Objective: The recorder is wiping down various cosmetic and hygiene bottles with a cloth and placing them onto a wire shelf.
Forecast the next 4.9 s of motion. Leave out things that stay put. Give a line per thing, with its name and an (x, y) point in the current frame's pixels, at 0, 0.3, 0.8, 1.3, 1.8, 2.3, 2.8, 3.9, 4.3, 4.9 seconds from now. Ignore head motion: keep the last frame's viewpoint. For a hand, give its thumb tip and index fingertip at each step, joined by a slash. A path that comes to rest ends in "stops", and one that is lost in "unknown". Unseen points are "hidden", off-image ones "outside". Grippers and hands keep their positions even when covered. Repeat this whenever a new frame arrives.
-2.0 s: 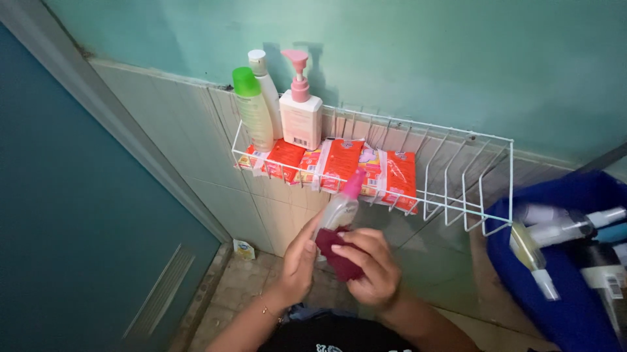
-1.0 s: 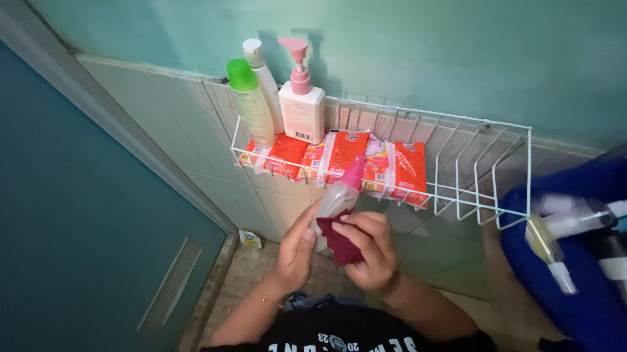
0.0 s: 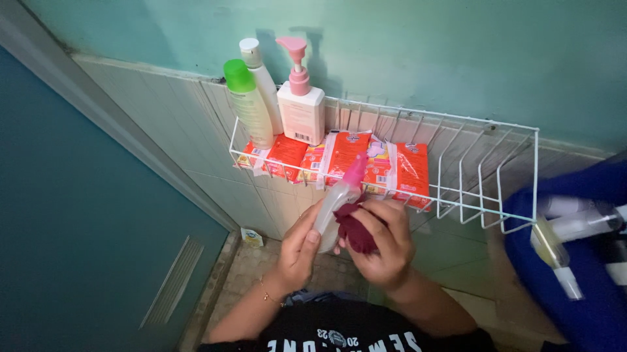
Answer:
clear spray bottle with pink cap: (335, 203) (336, 204) (335, 205) (337, 209) (338, 203) (337, 204) (337, 203) (343, 214) (325, 213) (308, 217)
maroon cloth: (355, 228) (360, 222) (357, 226) (360, 228) (353, 231) (362, 221) (358, 223) (365, 228) (364, 226) (377, 225)
left hand: (315, 231)/(328, 198) (318, 233)/(329, 201) (318, 232)/(330, 201) (322, 236)/(331, 204) (320, 232)/(327, 201) (324, 232)/(327, 199) (327, 234)/(329, 197) (339, 246)/(331, 202) (335, 242)/(308, 194) (339, 241)/(312, 189)
right hand: (344, 232)/(356, 210) (352, 227)/(365, 205) (349, 231)/(362, 208) (354, 228)/(366, 209) (347, 237)/(357, 215) (355, 226)/(365, 203) (351, 233)/(362, 209) (353, 230)/(366, 215) (356, 228)/(367, 212) (366, 226)/(371, 212)

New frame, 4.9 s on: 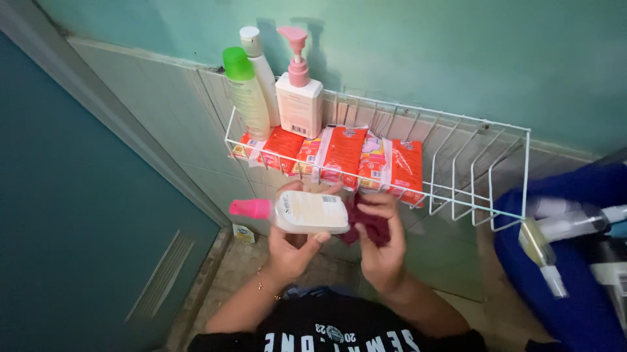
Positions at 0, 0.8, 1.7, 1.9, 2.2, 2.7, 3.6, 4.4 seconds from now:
clear spray bottle with pink cap: (299, 211) (293, 202) (301, 196) (301, 197) (298, 204) (349, 211) (336, 200) (338, 207)
maroon cloth: (366, 221) (353, 241) (366, 235) (370, 214) (369, 221) (383, 224) (348, 234) (360, 222)
left hand: (328, 236)/(303, 184) (313, 219)/(296, 174) (318, 215)/(306, 175) (317, 217)/(306, 175) (313, 228)/(305, 176) (362, 234)/(338, 189) (329, 226)/(319, 195) (335, 237)/(324, 204)
right hand: (356, 223)/(361, 209) (339, 240)/(354, 229) (349, 236)/(361, 221) (356, 218)/(371, 206) (355, 224)/(369, 211) (360, 234)/(376, 203) (344, 233)/(346, 212) (350, 228)/(347, 206)

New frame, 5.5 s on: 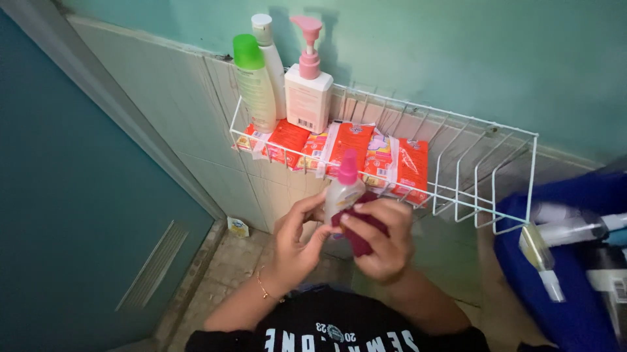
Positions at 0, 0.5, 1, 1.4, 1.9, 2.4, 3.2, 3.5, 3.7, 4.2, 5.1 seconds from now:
clear spray bottle with pink cap: (342, 198) (297, 184) (270, 161) (232, 111) (227, 91) (222, 91) (216, 85) (215, 87) (210, 87) (186, 84) (216, 74)
maroon cloth: (361, 226) (352, 222) (335, 189) (264, 139) (250, 117) (244, 114) (239, 110) (239, 115) (240, 115) (230, 128) (241, 107)
left hand: (333, 226)/(326, 193) (291, 206)/(276, 178) (258, 181)/(248, 149) (221, 128)/(210, 93) (215, 108)/(207, 73) (211, 105)/(203, 73) (209, 106)/(189, 63) (212, 111)/(195, 71) (220, 114)/(193, 68) (206, 106)/(165, 53) (197, 75)/(193, 35)
right hand: (348, 233)/(346, 217) (349, 229)/(342, 216) (328, 179)/(323, 162) (240, 132)/(250, 109) (236, 112)/(245, 95) (230, 111)/(241, 96) (225, 105)/(241, 85) (225, 110)/(238, 96) (228, 112)/(235, 95) (219, 120)/(222, 101) (223, 95)/(247, 78)

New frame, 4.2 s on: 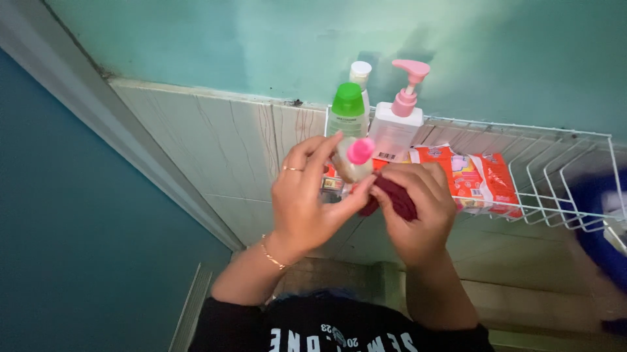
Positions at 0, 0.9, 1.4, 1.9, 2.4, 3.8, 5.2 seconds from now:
clear spray bottle with pink cap: (354, 160) (363, 140) (354, 142) (346, 147) stops
maroon cloth: (393, 198) (384, 169) (373, 168) (372, 171) (371, 173) (380, 174) (375, 174)
left hand: (368, 179)/(338, 133) (347, 145)/(356, 109) (337, 146)/(342, 119) (335, 150)/(326, 113) (339, 150)/(332, 111) (343, 157)/(337, 116) (340, 154)/(339, 116)
right hand: (370, 188)/(385, 172) (361, 159)/(389, 140) (357, 160)/(376, 152) (357, 161)/(375, 144) (356, 165)/(374, 156) (363, 166)/(378, 133) (362, 171)/(374, 146)

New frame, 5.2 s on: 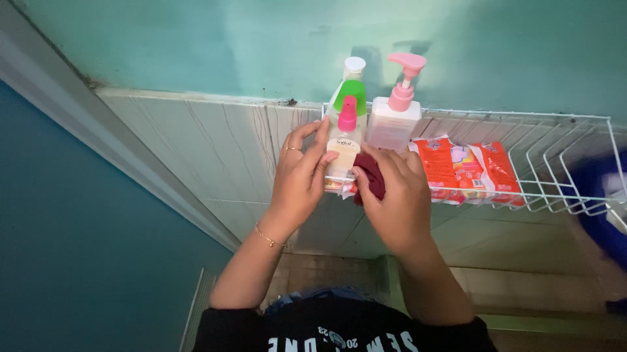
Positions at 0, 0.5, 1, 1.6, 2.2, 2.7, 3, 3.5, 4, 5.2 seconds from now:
maroon cloth: (368, 175) (371, 175) (375, 176) (372, 177) (390, 179) (418, 206) (439, 228) (554, 234) outside outside
left hand: (333, 156)/(329, 118) (331, 156)/(324, 119) (331, 159)/(325, 122) (334, 164)/(325, 127) (330, 165)/(322, 135) (402, 237)/(393, 205) (422, 234)/(417, 223) (507, 225)/(511, 216) outside outside
right hand: (356, 172)/(366, 146) (359, 170)/(371, 153) (359, 169)/(373, 145) (358, 165)/(369, 136) (377, 166)/(400, 152) (416, 200)/(440, 191) (437, 227)/(453, 219) (570, 275)/(588, 224) outside outside

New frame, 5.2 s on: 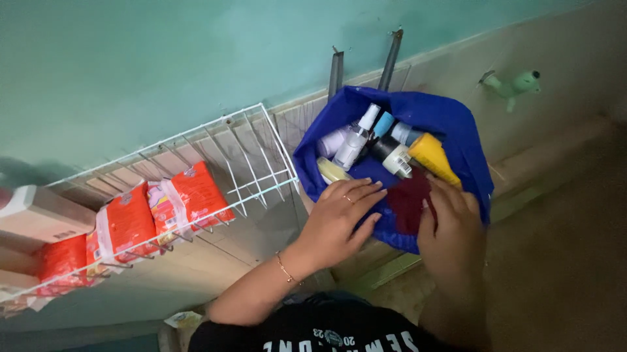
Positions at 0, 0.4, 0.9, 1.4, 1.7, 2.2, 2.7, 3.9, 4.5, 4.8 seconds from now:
maroon cloth: (409, 200) (410, 202) (404, 209) (409, 207) (417, 209) (415, 209) (414, 216) (407, 206) (309, 257) (267, 254)
small yellowish spray bottle with white cap: (332, 171) (332, 171) (332, 171) (332, 171) (332, 171) (332, 171) (332, 172) (369, 188) (301, 221) (272, 254)
left hand: (376, 218)/(383, 192) (373, 218)/(389, 191) (372, 219)/(386, 192) (378, 209)/(404, 183) (397, 192)/(422, 173) (388, 191)/(411, 171) (355, 215)/(365, 187) (367, 194)/(371, 168) (285, 244)/(283, 216) (249, 275)/(247, 241)
right hand: (428, 204)/(429, 177) (423, 208)/(429, 183) (412, 217)/(419, 180) (423, 213)/(415, 182) (434, 217)/(423, 186) (437, 221)/(428, 185) (436, 225)/(426, 208) (418, 211)/(424, 184) (304, 249)/(306, 229) (270, 257)/(273, 235)

